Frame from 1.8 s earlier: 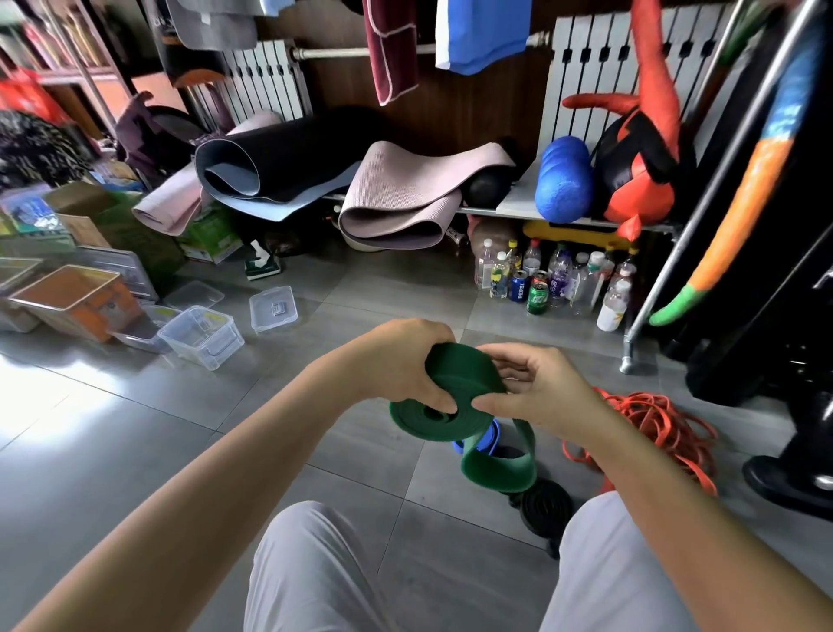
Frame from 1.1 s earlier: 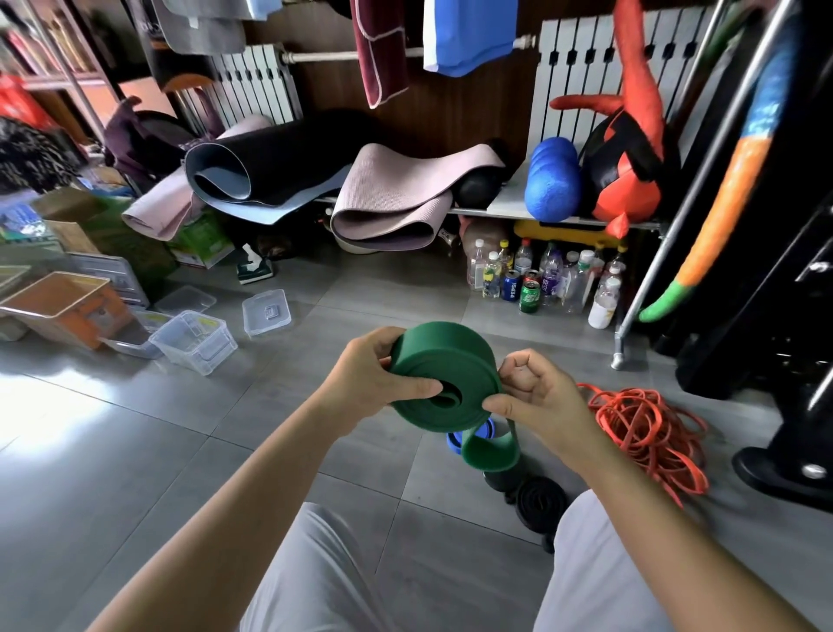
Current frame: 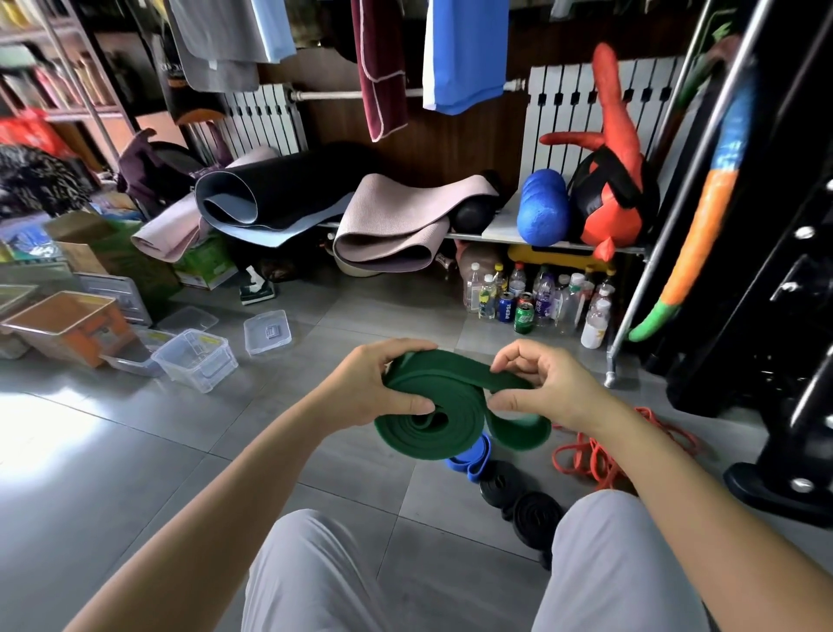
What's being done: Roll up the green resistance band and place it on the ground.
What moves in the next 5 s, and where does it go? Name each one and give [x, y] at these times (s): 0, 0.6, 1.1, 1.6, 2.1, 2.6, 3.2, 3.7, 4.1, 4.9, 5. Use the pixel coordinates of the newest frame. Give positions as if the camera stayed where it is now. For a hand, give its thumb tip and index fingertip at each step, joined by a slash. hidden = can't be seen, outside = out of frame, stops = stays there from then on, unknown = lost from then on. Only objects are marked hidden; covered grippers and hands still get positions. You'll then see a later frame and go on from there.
green resistance band: [436, 405] [430, 404] [439, 339] [440, 372] [420, 407] [425, 413] [430, 411] stops
blue resistance band: [470, 455] [470, 455] [470, 455] [470, 455] [470, 455] [470, 455] [472, 458] [472, 458] [472, 461] [468, 473] [469, 471]
left hand: [435, 408]/[441, 345] [422, 387]/[398, 345] [437, 327]/[413, 315] [434, 383]/[424, 371] [431, 429]/[408, 415] [436, 437]/[406, 415] [442, 433]/[411, 415] [453, 443]/[414, 413] stops
right hand: [486, 407]/[493, 374] [474, 397]/[469, 362] [443, 339]/[466, 321] [447, 380]/[461, 381] [424, 418]/[440, 420] [456, 419]/[459, 427] [497, 436]/[493, 435] [486, 459]/[493, 450] [478, 484]/[481, 475] [456, 503]/[449, 490] [462, 488]/[457, 479]

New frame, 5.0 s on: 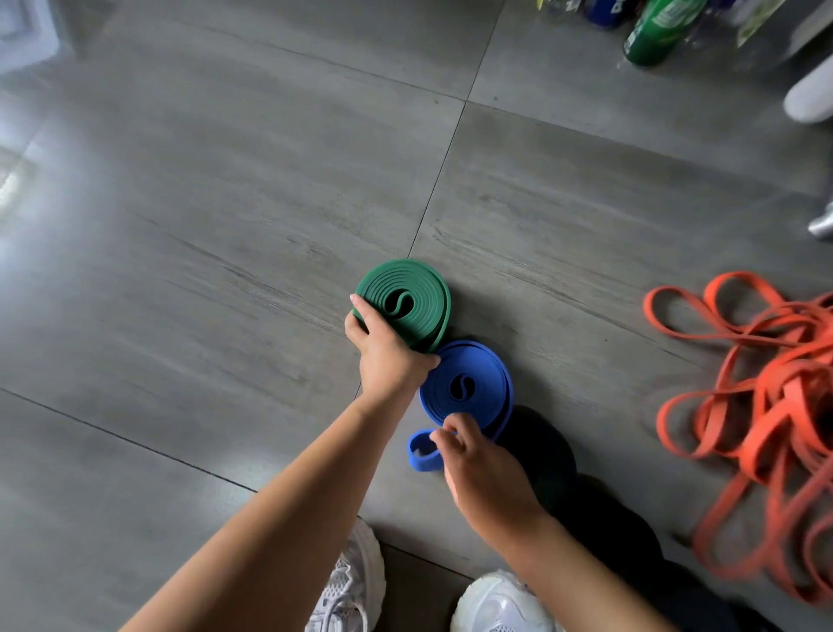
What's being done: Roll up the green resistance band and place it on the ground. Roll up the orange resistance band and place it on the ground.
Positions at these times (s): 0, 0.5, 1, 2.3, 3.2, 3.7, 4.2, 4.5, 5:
green resistance band: [404, 304] [404, 305] [403, 304] [424, 306] [424, 322] stops
blue resistance band: [466, 390] [463, 384] [450, 382] [452, 397] outside stops
orange resistance band: [771, 410] [771, 410] [771, 410] [771, 410] [794, 421] outside hidden hidden hidden
left hand: [438, 359]/[352, 295] [437, 356]/[352, 294] [441, 358]/[354, 295] [440, 375]/[396, 288] [576, 424]/[567, 348] unknown
right hand: [450, 472]/[440, 460] [436, 442]/[431, 431] [436, 426]/[468, 408] [455, 408]/[469, 389] [766, 485]/[772, 487] outside unknown

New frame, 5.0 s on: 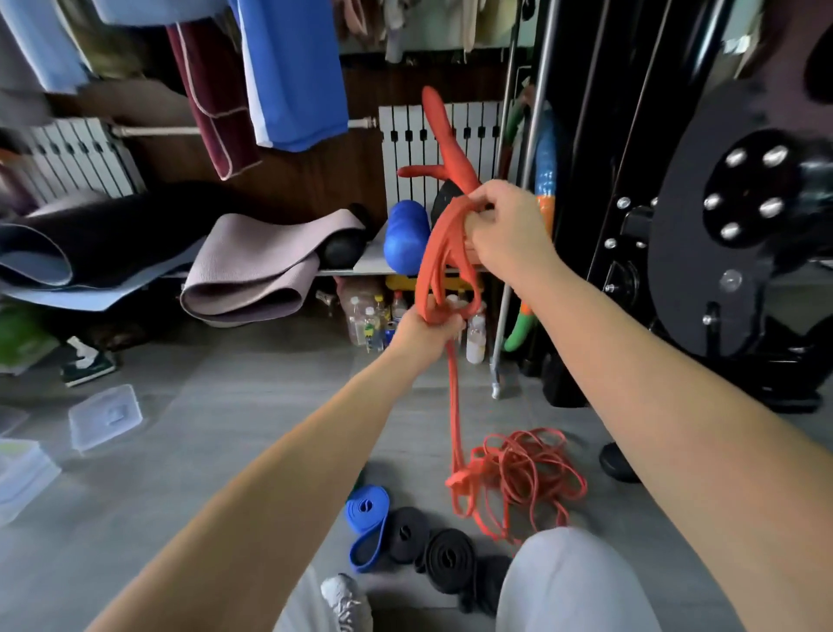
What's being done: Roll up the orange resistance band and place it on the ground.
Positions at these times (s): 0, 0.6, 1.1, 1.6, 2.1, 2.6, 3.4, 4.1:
orange resistance band: [449, 261] [423, 299] [399, 382] [380, 597] [378, 563] [373, 563] [342, 575] [337, 577]
left hand: [453, 319]/[458, 310] [386, 292]/[399, 289] [330, 384]/[355, 368] [353, 542]/[369, 530] [376, 518]/[383, 506] [330, 560]/[370, 531] [347, 566]/[352, 553] [341, 575]/[349, 556]
right hand: [466, 209]/[461, 211] [434, 316]/[433, 308] [433, 377]/[421, 391] [387, 600]/[385, 551] [378, 553]/[367, 546] [374, 556]/[356, 554] [355, 582]/[344, 552] [355, 583]/[344, 566]

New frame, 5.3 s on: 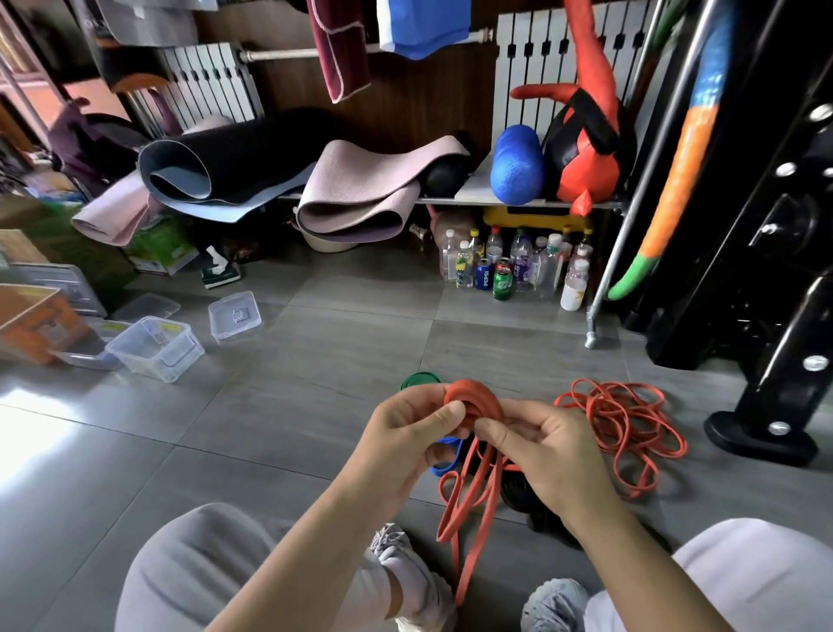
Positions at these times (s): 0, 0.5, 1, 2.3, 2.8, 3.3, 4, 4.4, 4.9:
orange resistance band: [472, 405] [461, 336] [471, 318] [464, 333] [472, 329] [462, 321] [463, 323] [470, 323] [464, 311]
left hand: [467, 409]/[478, 401] [451, 346]/[453, 332] [467, 326]/[475, 315] [455, 342]/[459, 324] [467, 341]/[467, 310] [451, 318]/[452, 308] [458, 331]/[456, 309] [467, 331]/[465, 313] [454, 315]/[453, 297]
right hand: [473, 425]/[473, 413] [460, 355]/[459, 332] [470, 332]/[470, 316] [464, 344]/[464, 325] [478, 341]/[470, 320] [472, 344]/[476, 326] [472, 337]/[476, 319] [478, 335]/[478, 314] [485, 333]/[487, 313]

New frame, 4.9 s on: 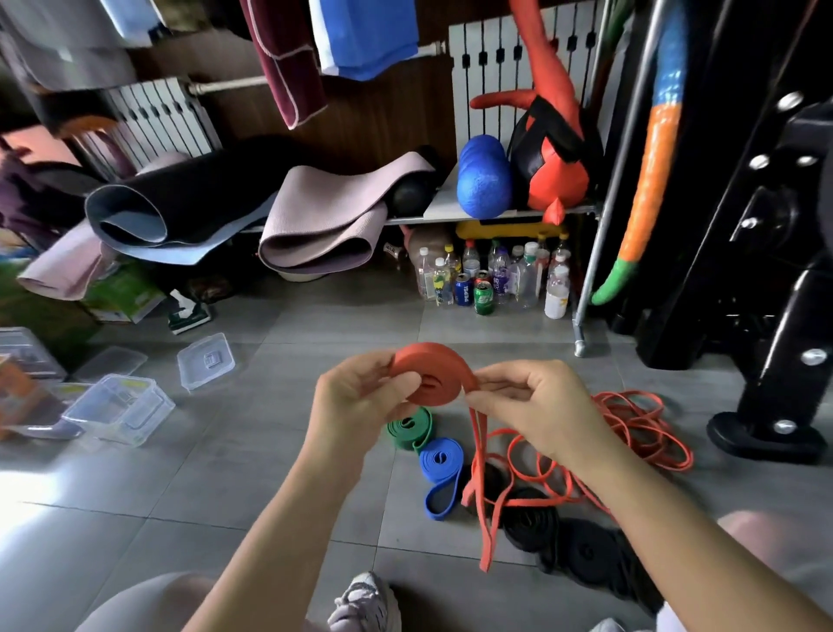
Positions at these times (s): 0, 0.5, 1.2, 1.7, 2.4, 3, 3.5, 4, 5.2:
orange resistance band: [432, 374] [460, 373] [457, 368] [464, 386] [451, 366] [449, 369] [418, 298] [388, 401] [424, 467]
left hand: [420, 380]/[418, 355] [451, 375]/[441, 342] [437, 361]/[450, 344] [460, 368]/[472, 362] [424, 358]/[435, 350] [431, 359]/[446, 347] [386, 298]/[398, 280] [392, 385]/[400, 343] [412, 447]/[426, 424]
right hand: [459, 399]/[458, 377] [473, 382]/[473, 355] [474, 394]/[482, 368] [475, 396]/[479, 373] [470, 382]/[476, 357] [469, 380]/[470, 355] [452, 333]/[460, 304] [414, 414]/[409, 391] [433, 474]/[424, 449]

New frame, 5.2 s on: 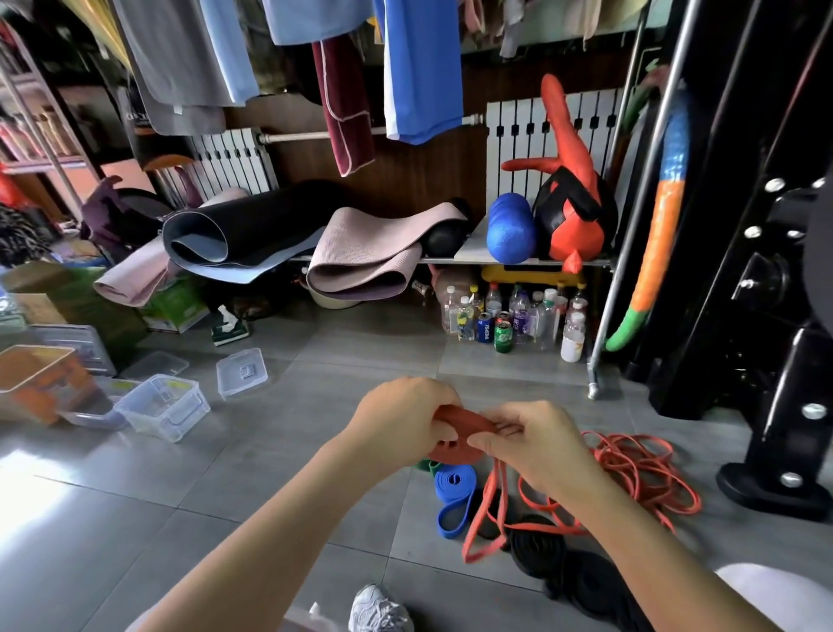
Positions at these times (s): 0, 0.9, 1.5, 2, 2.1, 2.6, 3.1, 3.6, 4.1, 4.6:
orange resistance band: [459, 435] [480, 458] [479, 425] [481, 444] [475, 428] [481, 418] [485, 425] [478, 417] [484, 417] [477, 421]
left hand: [451, 419]/[462, 405] [469, 432]/[509, 411] [455, 413]/[469, 381] [472, 424]/[496, 399] [462, 409]/[484, 384] [463, 403]/[456, 384] [466, 400]/[474, 381] [459, 403]/[475, 370] [466, 406]/[473, 360] [455, 406]/[486, 373]
right hand: [467, 441]/[461, 420] [489, 451]/[481, 427] [502, 421]/[503, 397] [496, 435]/[498, 414] [500, 433]/[503, 410] [513, 422]/[510, 401] [510, 422]/[510, 399] [510, 429]/[512, 409] [514, 420]/[518, 400] [503, 422]/[505, 396]

